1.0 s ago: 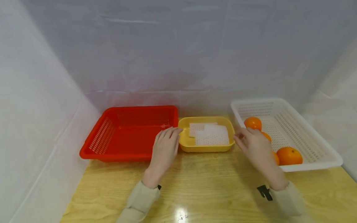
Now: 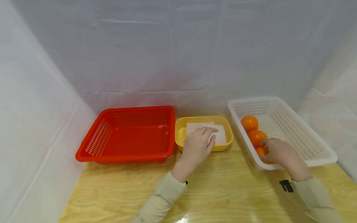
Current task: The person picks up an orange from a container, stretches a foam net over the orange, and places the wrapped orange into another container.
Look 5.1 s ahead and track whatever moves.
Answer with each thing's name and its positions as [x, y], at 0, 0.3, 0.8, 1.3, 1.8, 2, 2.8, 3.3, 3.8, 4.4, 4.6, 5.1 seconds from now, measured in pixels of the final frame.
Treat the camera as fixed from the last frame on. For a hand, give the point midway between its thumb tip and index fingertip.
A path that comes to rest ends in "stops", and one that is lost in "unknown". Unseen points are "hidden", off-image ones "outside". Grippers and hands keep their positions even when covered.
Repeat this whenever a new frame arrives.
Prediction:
orange: [262, 154] [262, 153] [265, 151] [269, 138] [253, 137] [249, 137] [231, 140] [225, 146] [214, 156] [201, 162] [200, 164] [201, 168]
left hand: [210, 133] [220, 136] [230, 143] [238, 145] [239, 133] [237, 132] [227, 133] [220, 140] [211, 152] [201, 158] [199, 159] [199, 164]
right hand: [255, 151] [256, 152] [255, 148] [260, 135] [246, 136] [242, 138] [232, 139] [224, 143] [212, 154] [200, 160] [198, 162] [197, 166]

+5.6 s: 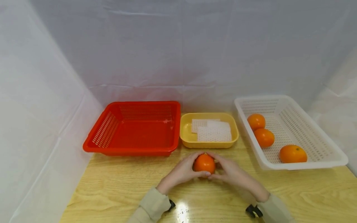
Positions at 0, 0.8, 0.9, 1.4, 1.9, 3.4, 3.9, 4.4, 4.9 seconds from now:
white foam net: [215, 132] [215, 132] [212, 131] [212, 131] [212, 123] [211, 131] [213, 135] [205, 144] [207, 145]
left hand: [202, 160] [203, 161] [203, 161] [203, 162] [204, 162] [194, 131] [197, 131] [201, 136] [198, 133]
right hand: [202, 162] [210, 127] [210, 128] [213, 129] [216, 125] [203, 139] [210, 135] [204, 138] [206, 140]

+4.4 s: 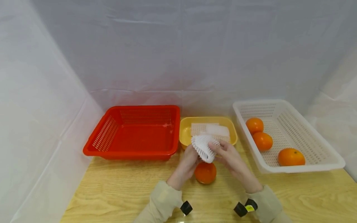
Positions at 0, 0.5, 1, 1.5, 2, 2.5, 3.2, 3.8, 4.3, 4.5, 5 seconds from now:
orange: [205, 172] [205, 172] [205, 172] [205, 172] [205, 172] [206, 172] [208, 150] [207, 152] [206, 152] [207, 151] [203, 150]
white foam net: [205, 147] [206, 148] [206, 154] [205, 167] [205, 174] [204, 174] [207, 152] stops
left hand: [201, 139] [198, 137] [192, 141] [191, 153] [191, 159] [190, 160] [193, 137] stops
right hand: [203, 142] [206, 144] [210, 146] [209, 155] [210, 162] [208, 163] [211, 142] stops

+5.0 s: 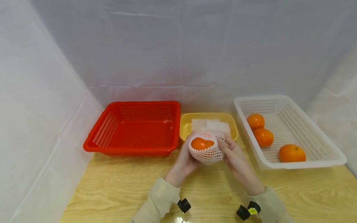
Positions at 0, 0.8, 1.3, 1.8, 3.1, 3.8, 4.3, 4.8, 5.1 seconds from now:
orange: [203, 146] [204, 147] [209, 145] [211, 144] [210, 151] [209, 142] [204, 143] [173, 123] [160, 122]
white foam net: [206, 148] [203, 146] [207, 145] [211, 149] [210, 154] [209, 145] [205, 145] [174, 125] [160, 123]
left hand: [195, 132] [191, 132] [194, 134] [207, 135] [205, 137] [203, 133] [201, 135] [170, 118] [157, 117]
right hand: [212, 136] [198, 145] [202, 141] [210, 137] [203, 144] [206, 139] [204, 140] [214, 139] [233, 137]

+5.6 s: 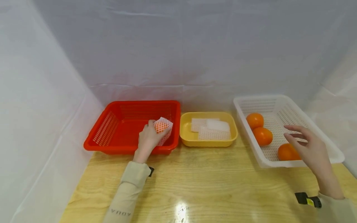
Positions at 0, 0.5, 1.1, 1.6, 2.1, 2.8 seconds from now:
orange: [161, 128] [164, 134] stops
orange: [289, 152] [289, 152] [289, 152] [289, 151] [287, 138] [254, 132]
left hand: [159, 125] [160, 130] [161, 128] [161, 127] [159, 123] [188, 126]
right hand: [276, 131] [275, 139] [275, 147] [275, 147] [275, 132] [247, 128]

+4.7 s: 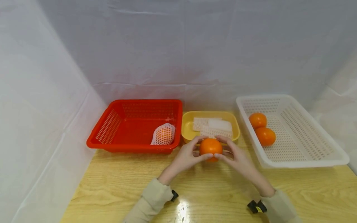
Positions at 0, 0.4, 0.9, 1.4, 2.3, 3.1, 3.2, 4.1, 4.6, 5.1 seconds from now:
orange: [211, 149] [206, 159] [205, 162] [204, 164] stops
white foam net: [220, 125] [220, 125] [220, 125] [220, 125] [216, 124] [214, 119] [213, 119] [213, 123] [209, 128] [204, 131]
left hand: [205, 145] [201, 155] [201, 158] [201, 158] [202, 159] [202, 159] [201, 158] [197, 136] [195, 132] [189, 129]
right hand: [209, 144] [203, 154] [201, 156] [203, 151] [213, 126] [214, 121] [213, 121] [212, 127] [207, 133] [203, 136]

